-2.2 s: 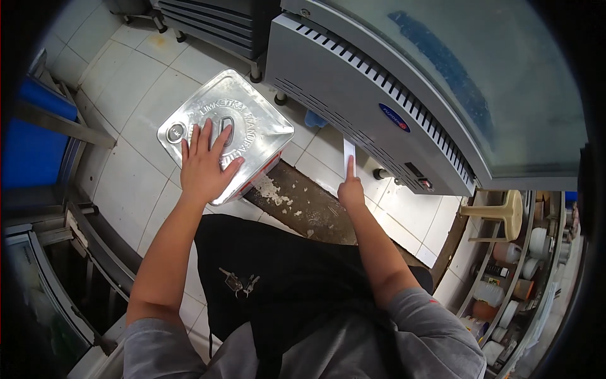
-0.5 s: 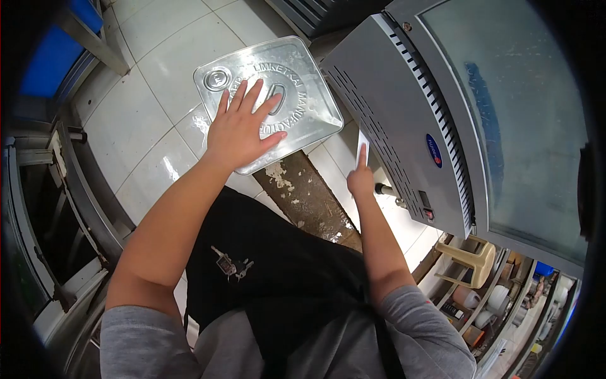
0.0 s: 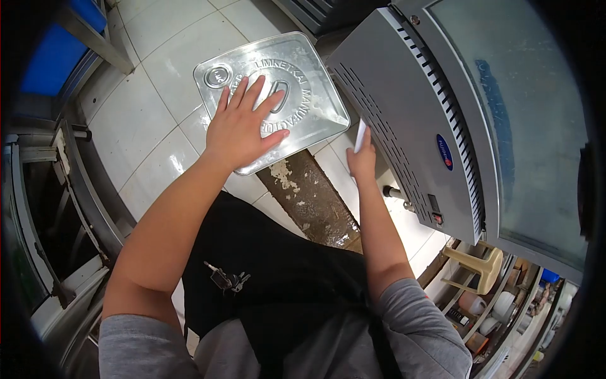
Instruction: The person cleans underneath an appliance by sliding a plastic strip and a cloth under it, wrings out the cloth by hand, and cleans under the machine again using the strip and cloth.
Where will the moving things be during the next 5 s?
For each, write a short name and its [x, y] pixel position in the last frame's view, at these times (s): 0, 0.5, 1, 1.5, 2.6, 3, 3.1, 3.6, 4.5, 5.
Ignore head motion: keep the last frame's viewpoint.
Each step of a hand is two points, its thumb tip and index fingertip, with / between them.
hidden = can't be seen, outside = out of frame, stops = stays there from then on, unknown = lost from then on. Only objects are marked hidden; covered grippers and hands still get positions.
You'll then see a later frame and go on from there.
right hand: [351, 151]/[371, 127] [352, 158]/[371, 140] [342, 129]/[349, 121] [347, 112]/[357, 112] [352, 135]/[367, 130] [356, 150]/[373, 133] [356, 140]/[373, 125] [353, 139]/[370, 127] [345, 134]/[357, 112] [337, 117]/[347, 104]

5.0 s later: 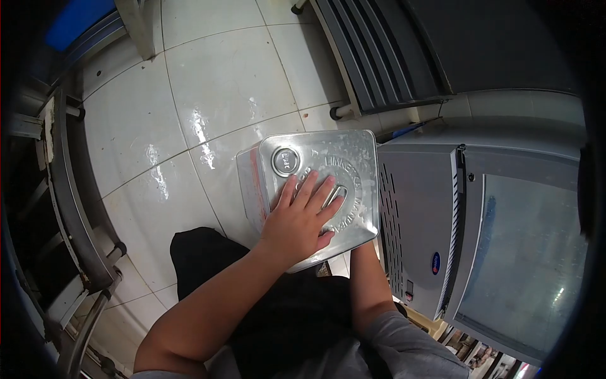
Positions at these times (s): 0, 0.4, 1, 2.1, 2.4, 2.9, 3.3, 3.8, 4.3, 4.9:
white plastic strip: hidden hidden hidden hidden hidden hidden hidden [372, 240] [370, 253] [370, 249]
blue cloth: [401, 132] [401, 131] [398, 135] [394, 136] [389, 137] [393, 135] [396, 133] hidden hidden hidden
right hand: [354, 199]/[365, 187] [362, 194]/[362, 182] [367, 213]/[370, 204] [366, 222]/[377, 211] [356, 247]/[376, 232] [359, 215]/[367, 208] [368, 211]/[366, 209] [375, 235]/[377, 234] [385, 245]/[380, 246] [376, 238]/[374, 236]

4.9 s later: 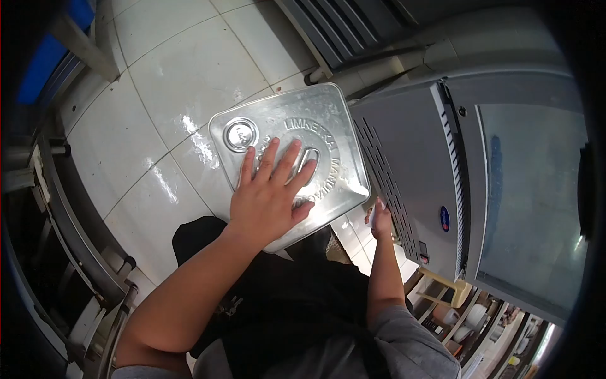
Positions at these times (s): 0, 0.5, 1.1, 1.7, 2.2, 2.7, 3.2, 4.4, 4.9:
white plastic strip: [374, 214] [375, 229] [371, 191] [385, 217] [390, 241] [391, 243] [392, 246] [367, 228] [364, 218]
right hand: [378, 201]/[376, 199] [367, 246]/[377, 234] [365, 198]/[377, 187] [385, 216]/[391, 217] [383, 239]/[397, 241] [391, 226]/[393, 228] [373, 266]/[394, 250] [348, 265]/[369, 243] [345, 256]/[367, 235]

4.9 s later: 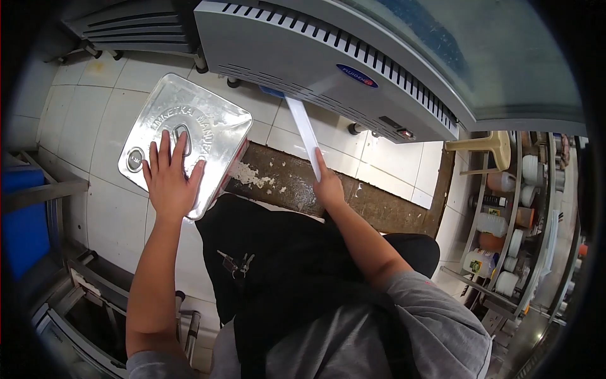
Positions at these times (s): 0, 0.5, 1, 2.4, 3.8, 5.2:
white plastic strip: [306, 135] [289, 112] [353, 150] [375, 143] [439, 202] [414, 163]
blue cloth: [272, 92] [263, 90] [288, 96] hidden hidden hidden
right hand: [317, 180]/[319, 148] [302, 153]/[298, 120] [361, 191]/[360, 161] [358, 164]/[373, 143] [445, 228]/[444, 218] [401, 111]/[397, 104]

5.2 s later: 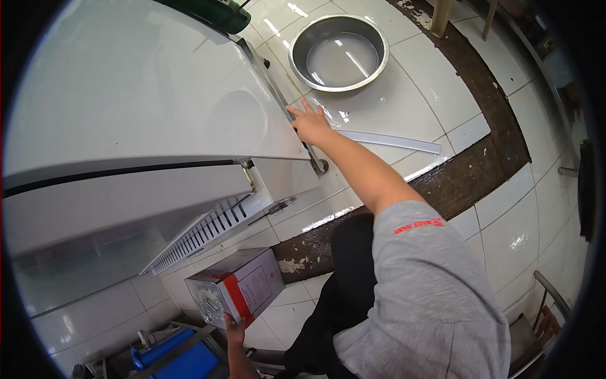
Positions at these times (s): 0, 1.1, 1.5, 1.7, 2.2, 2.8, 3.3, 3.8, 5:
blue cloth: hidden [334, 148] [402, 177] [405, 211] [329, 245] [269, 293] [288, 308] [307, 261] [317, 242]
right hand: [303, 132]/[294, 131] [374, 150]/[367, 152] [438, 138]/[420, 131] [408, 184]/[405, 186] [340, 226]/[339, 223] [261, 307]/[266, 301] [274, 305]/[269, 303] [288, 257]/[302, 254] [321, 240]/[323, 234]

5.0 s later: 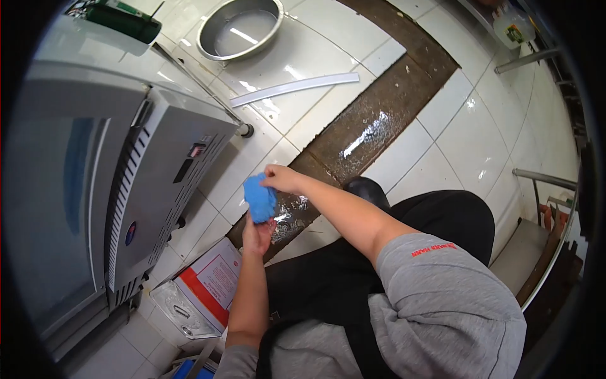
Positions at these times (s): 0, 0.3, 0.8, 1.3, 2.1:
blue cloth: [259, 198] [250, 208] [237, 199] [266, 194] [235, 188]
left hand: [253, 210]/[260, 205] [243, 208]/[254, 200] [211, 216]/[213, 208] [253, 206]/[251, 199] [197, 211]/[200, 213]
right hand: [261, 192]/[263, 188] [250, 191]/[249, 185] [246, 197]/[241, 195] [253, 167]/[256, 151] [245, 163]/[244, 163]

